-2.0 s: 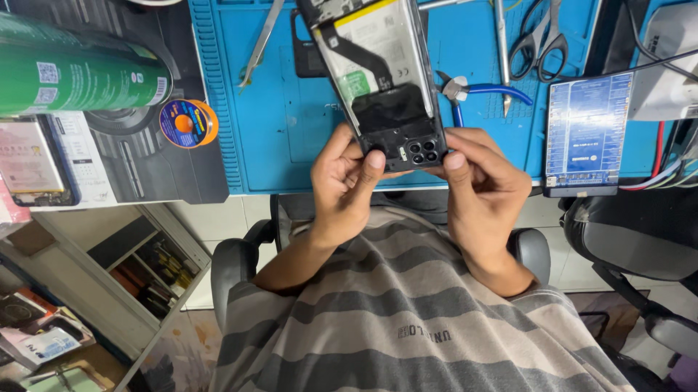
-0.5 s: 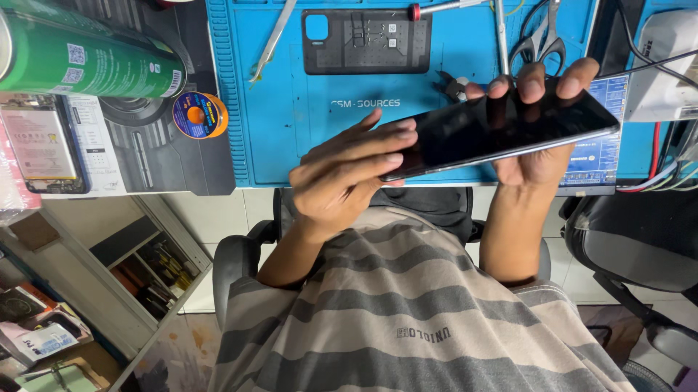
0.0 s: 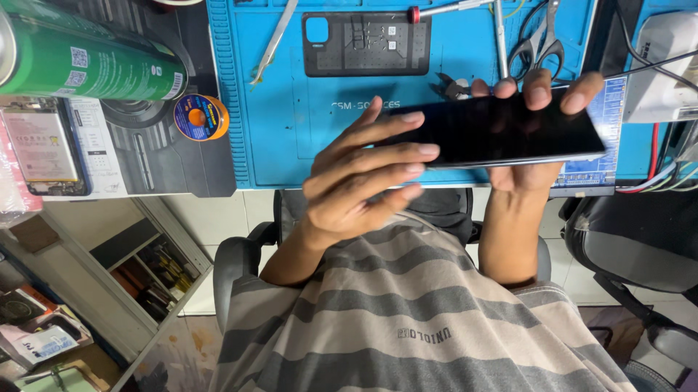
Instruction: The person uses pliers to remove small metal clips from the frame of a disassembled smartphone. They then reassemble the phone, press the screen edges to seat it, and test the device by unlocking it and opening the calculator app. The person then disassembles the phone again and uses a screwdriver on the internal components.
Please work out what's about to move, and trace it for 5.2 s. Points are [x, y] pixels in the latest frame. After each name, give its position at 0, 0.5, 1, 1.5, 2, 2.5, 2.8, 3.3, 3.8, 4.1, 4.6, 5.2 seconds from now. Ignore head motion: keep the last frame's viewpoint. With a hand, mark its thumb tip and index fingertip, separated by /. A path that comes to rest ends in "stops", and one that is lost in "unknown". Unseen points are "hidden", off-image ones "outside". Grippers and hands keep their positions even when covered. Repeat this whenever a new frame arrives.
black smartphone without back cover: [485, 131] [459, 145] [441, 142] [449, 161] [440, 160] [455, 167] [447, 163] [446, 141] [412, 149] [421, 160] [407, 179] [420, 187]
left hand: [426, 187]/[420, 167] [440, 177]/[440, 178] [437, 169]/[434, 153] [449, 192]/[449, 186] [447, 202]/[445, 192] [429, 200]/[424, 181] [431, 194]/[425, 185] [416, 171]/[387, 82] [413, 156]/[405, 118] [412, 156]/[389, 100] [388, 188]/[368, 167] [406, 202]/[372, 180]
right hand: [577, 106]/[563, 112] [539, 145]/[542, 140] [530, 150]/[521, 138] [470, 207]/[494, 185] [471, 208]/[487, 190] [488, 209]/[507, 187] [453, 210]/[474, 186] [427, 206]/[441, 196] [490, 155]/[452, 132] [459, 162]/[421, 146] [420, 189]/[442, 169] [430, 196]/[446, 179]

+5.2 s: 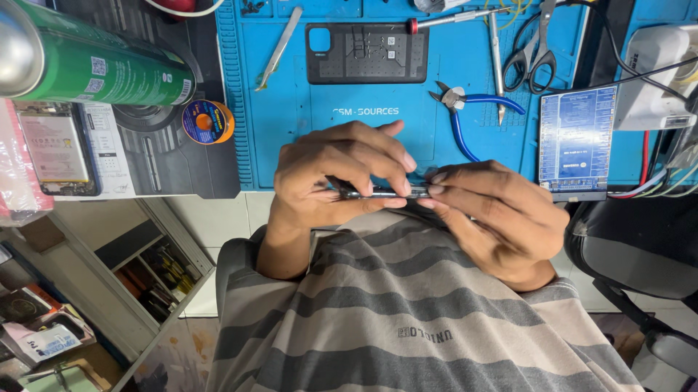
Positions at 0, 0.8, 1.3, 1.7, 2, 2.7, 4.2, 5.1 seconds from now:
black smartphone without back cover: [414, 191] [401, 182] [418, 195] [409, 177] [392, 151] [392, 154] [399, 157] [400, 158]
left hand: [402, 205]/[368, 184] [385, 223]/[370, 202] [406, 206]/[387, 180] [404, 184]/[381, 150] [384, 128]/[389, 77] [349, 179]/[375, 74] [364, 176]/[381, 87] [364, 182]/[383, 93]
right hand: [424, 199]/[439, 183] [441, 235]/[440, 133] [419, 210]/[398, 127] [443, 200]/[399, 137] [443, 159]/[372, 154] [461, 133]/[375, 159] [466, 128]/[375, 157] [467, 128]/[377, 154]

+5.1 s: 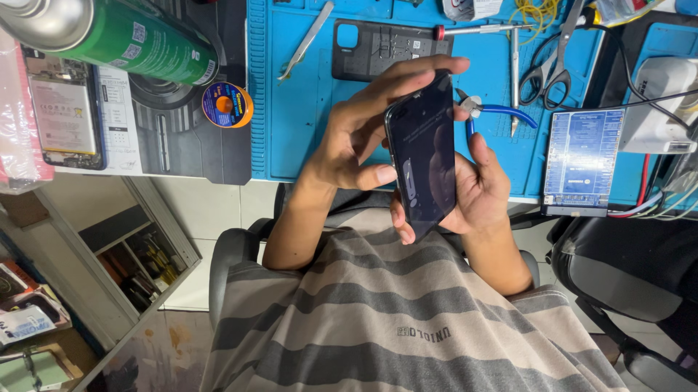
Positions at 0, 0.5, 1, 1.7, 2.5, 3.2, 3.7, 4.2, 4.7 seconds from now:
black smartphone without back cover: [424, 155] [431, 155] [432, 172] [433, 160] [431, 169] [427, 169] [430, 122] [424, 127] [422, 126]
left hand: [392, 174]/[424, 86] [406, 183]/[430, 89] [412, 185]/[410, 146] [421, 161]/[416, 163] [423, 168]/[418, 173] [406, 170]/[397, 149] [405, 162]/[386, 18] [401, 166]/[392, 23] [392, 169]/[393, 20]
right hand: [486, 134]/[397, 151] [490, 130]/[390, 149] [495, 160]/[429, 109] [436, 187]/[452, 174] [424, 195]/[437, 176] [432, 223]/[452, 120] [405, 182]/[509, 121] [400, 186]/[505, 127] [400, 185]/[504, 127]

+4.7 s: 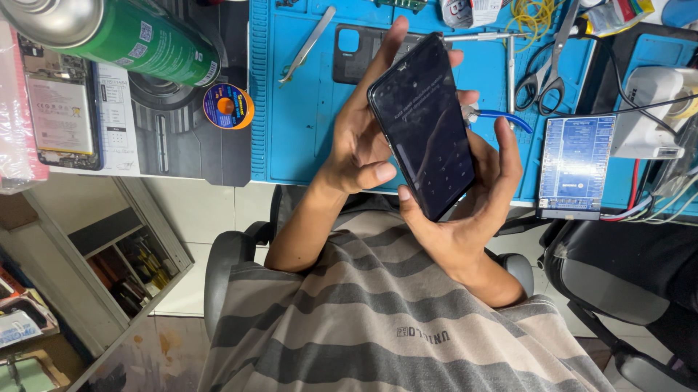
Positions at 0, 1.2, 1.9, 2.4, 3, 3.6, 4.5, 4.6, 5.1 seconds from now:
black smartphone without back cover: [424, 128] [421, 128] [418, 136] [465, 124] [404, 66] [389, 54] [432, 83] [434, 80] [438, 73]
left hand: [396, 170]/[397, 25] [390, 160]/[391, 26] [388, 168]/[383, 23] [409, 144]/[419, 83] [376, 87]/[360, 41] [359, 81]/[381, 15] [432, 101]/[451, 42] [438, 98]/[452, 43] [450, 91]/[450, 34]
right hand: [401, 187]/[504, 130] [398, 187]/[503, 130] [396, 194]/[501, 133] [511, 178]/[420, 139] [482, 119]/[463, 99] [443, 113]/[440, 92] [493, 63]/[508, 46] [482, 70]/[494, 60] [490, 68]/[503, 55]

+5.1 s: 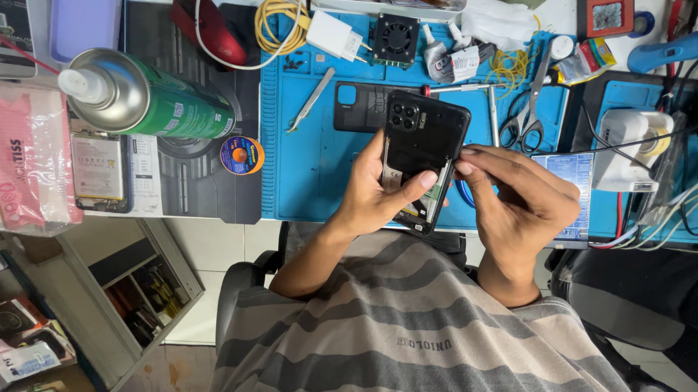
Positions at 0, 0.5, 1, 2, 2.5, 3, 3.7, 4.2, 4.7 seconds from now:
black smartphone without back cover: [422, 161] [421, 165] [423, 168] [419, 166] [414, 166] [411, 170] [413, 180] stops
left hand: [433, 175]/[431, 129] [433, 182]/[431, 136] [436, 181]/[426, 139] [412, 186]/[406, 131] [413, 195]/[399, 130] [426, 205]/[399, 131] [428, 218]/[392, 144] [433, 217]/[392, 148] [430, 219]/[393, 140]
right hand: [463, 160]/[472, 152] [463, 166]/[478, 153] [469, 157]/[474, 161] [433, 191]/[451, 180] [426, 195]/[441, 188] [428, 205]/[437, 196] [436, 212]/[441, 200] [438, 209]/[442, 200] [434, 214]/[441, 203]

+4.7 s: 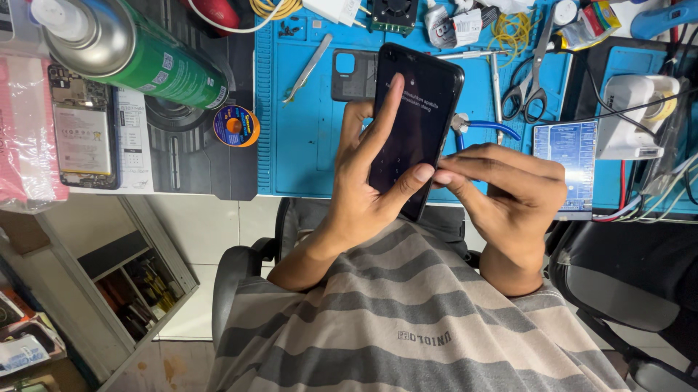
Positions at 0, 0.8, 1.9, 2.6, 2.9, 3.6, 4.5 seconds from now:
black smartphone without back cover: [414, 131] [413, 131] [379, 129] [381, 128] [396, 124] [384, 131] [375, 129]
left hand: [435, 173]/[395, 86] [432, 162]/[395, 83] [372, 142]/[370, 78] [369, 136]/[383, 79] [394, 140]/[372, 74] [417, 156]/[356, 106] [403, 144]/[343, 106]
right hand: [438, 170]/[446, 157] [472, 112]/[475, 119] [454, 73]/[447, 62] [455, 72]/[461, 65] [478, 86]/[477, 72] [422, 165]/[445, 154] [428, 160]/[447, 153]

